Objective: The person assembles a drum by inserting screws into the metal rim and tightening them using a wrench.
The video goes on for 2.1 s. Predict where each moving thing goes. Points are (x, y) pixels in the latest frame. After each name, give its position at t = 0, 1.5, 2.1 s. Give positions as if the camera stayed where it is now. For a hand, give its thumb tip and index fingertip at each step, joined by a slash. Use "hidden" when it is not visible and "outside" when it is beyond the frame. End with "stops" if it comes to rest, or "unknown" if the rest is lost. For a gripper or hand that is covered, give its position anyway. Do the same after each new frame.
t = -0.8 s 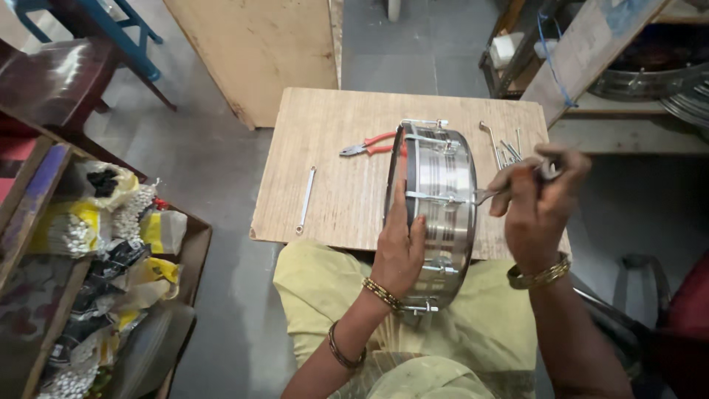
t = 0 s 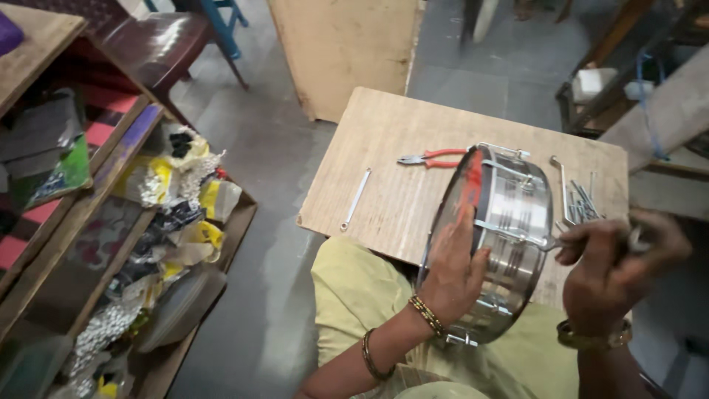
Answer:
chrome snare drum: (487, 244) (473, 253) (488, 246)
metal socket wrench: (596, 241) (560, 181) hidden
left hand: (483, 251)/(465, 204) (488, 241)/(465, 196) (497, 238)/(479, 204)
right hand: (593, 218)/(618, 211) (552, 163)/(551, 151) (557, 173)/(563, 149)

